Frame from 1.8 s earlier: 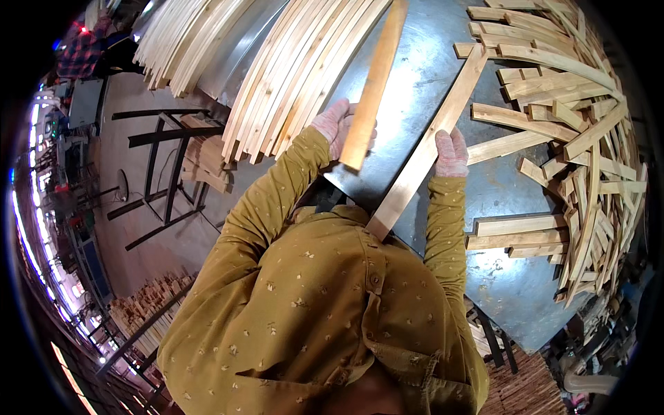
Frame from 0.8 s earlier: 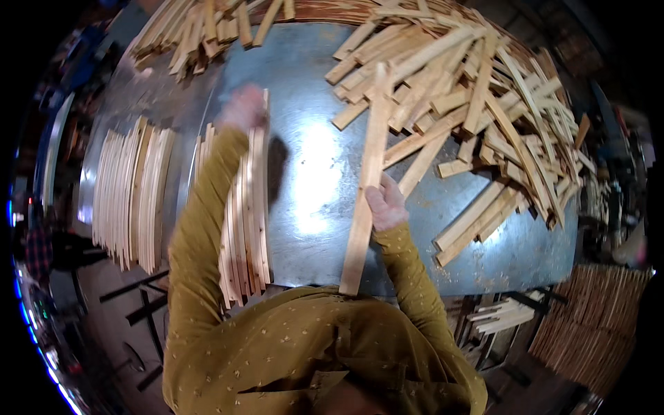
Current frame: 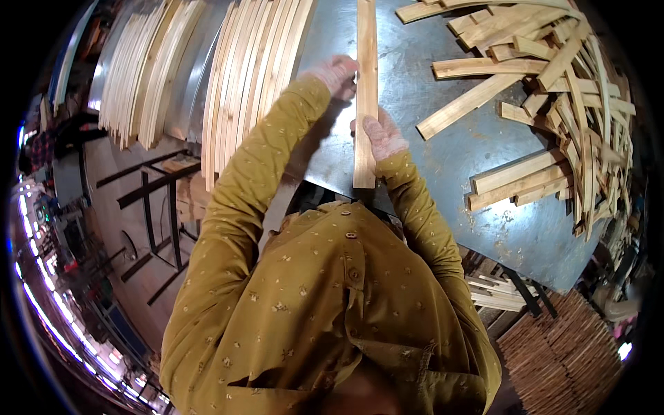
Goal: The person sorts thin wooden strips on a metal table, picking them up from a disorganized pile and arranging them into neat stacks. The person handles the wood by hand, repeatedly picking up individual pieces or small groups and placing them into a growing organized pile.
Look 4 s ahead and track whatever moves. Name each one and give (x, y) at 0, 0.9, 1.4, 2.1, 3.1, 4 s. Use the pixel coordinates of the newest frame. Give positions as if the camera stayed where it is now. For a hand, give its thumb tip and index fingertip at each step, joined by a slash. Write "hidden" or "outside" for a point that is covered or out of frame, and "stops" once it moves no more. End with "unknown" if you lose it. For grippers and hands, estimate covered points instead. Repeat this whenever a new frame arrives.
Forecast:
pale knotted wooden strip: (366, 83) (307, 67) stops
row of aligned wooden strips: (249, 78) (248, 75) (254, 84) (189, 101) (261, 84) (214, 75)
long curved wooden strip: hidden hidden hidden hidden (205, 81) (162, 55)
left hand: (359, 65)/(356, 64) (234, 86)/(225, 76) (234, 79)/(226, 73) (184, 95)/(191, 83) (205, 103)/(213, 104) (166, 95)/(157, 85)
right hand: (366, 124)/(366, 110) outside outside (189, 37)/(179, 32) (285, 123)/(297, 117) (255, 88)/(263, 62)

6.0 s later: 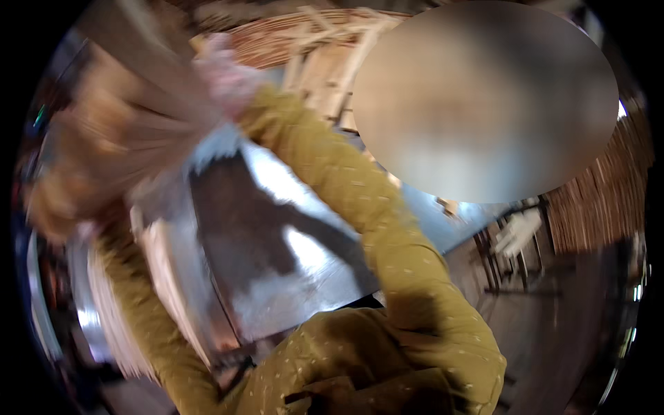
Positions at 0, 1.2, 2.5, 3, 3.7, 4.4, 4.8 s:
row of aligned wooden strips: (130, 119) (225, 275) (239, 282) (214, 297) (208, 297) (178, 304) (148, 310)
stack of pale wooden strips: (130, 301) (130, 301) (130, 301) (130, 301) (130, 301) (122, 329) (107, 330)
long curved wooden strip: hidden (157, 306) (157, 306) (157, 306) (157, 306) (142, 309) (132, 310)
reddish wooden strip: hidden hidden (224, 278) (198, 330) hidden hidden hidden
left hand: (100, 184)/(96, 173) (230, 325)/(200, 324) (206, 367)/(200, 377) outside/(228, 397) (175, 320)/(159, 318) (161, 328)/(139, 330) (159, 336)/(136, 336)
right hand: (182, 124)/(170, 107) (219, 268)/(224, 251) (174, 198)/(174, 185) (162, 220)/(158, 207) (246, 303)/(244, 270) (213, 317)/(216, 278) (170, 323)/(172, 291)

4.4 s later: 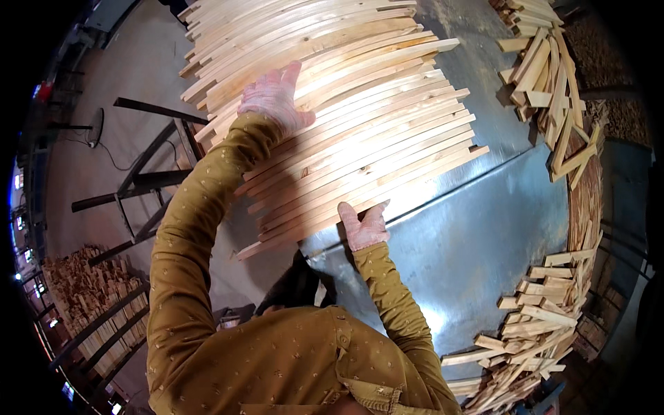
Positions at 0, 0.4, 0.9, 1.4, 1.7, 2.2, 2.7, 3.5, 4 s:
row of aligned wooden strips: (358, 156) (334, 87) (341, 98) stops
stack of pale wooden strips: (301, 47) (286, 6) (296, 7) stops
long curved wooden strip: (337, 78) (326, 52) hidden hidden hidden hidden hidden hidden hidden
pale flat wooden strip: hidden hidden hidden (460, 372) (460, 372) (492, 368) (453, 338) (439, 319) (454, 306)
golden wooden strip: hidden hidden hidden (452, 382) (458, 384) (491, 371) (461, 339) (468, 345) (440, 327)
slim curved wooden strip: hidden hidden hidden hidden outside (493, 403) (480, 386) (483, 391) (483, 372)
left hand: (308, 115)/(290, 65) (289, 106)/(276, 56) (379, 236)/(393, 205) (441, 375)/(449, 360) (431, 408)/(441, 395) (453, 404)/(456, 390) (445, 370)/(439, 364) (433, 332)/(432, 325) (433, 337)/(419, 313)
right hand: (341, 205)/(390, 200) (316, 124)/(360, 119) (443, 313)/(457, 308) (464, 405)/(471, 409) (472, 404)/(483, 409) (444, 395)/(460, 391) (433, 381)/(458, 370) (455, 366)/(452, 354) (436, 360)/(457, 353)

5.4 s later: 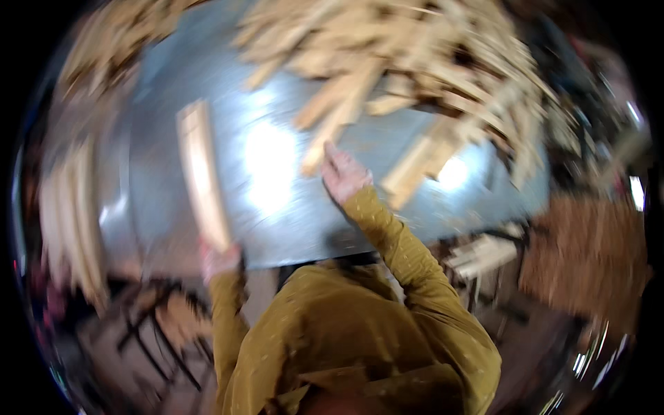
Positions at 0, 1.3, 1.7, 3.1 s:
pale flat wooden strip: (194, 178) (351, 160) (351, 160) (184, 194)
golden wooden strip: (201, 176) (348, 162) (348, 162) (192, 191)
slim curved wooden strip: (210, 174) (340, 164) (340, 164) (199, 178)
long pale wooden strip: (342, 114) (426, 88) (428, 119) (292, 131)
brown-streaked wooden strip: hidden (479, 64) (437, 123) (259, 111)
left hand: (235, 243)/(205, 233) (457, 144)/(444, 138) (453, 128)/(448, 130) (224, 222)/(205, 215)
right hand: (331, 168)/(334, 149) (495, 113)/(500, 103) (490, 141)/(477, 131) (292, 138)/(268, 140)

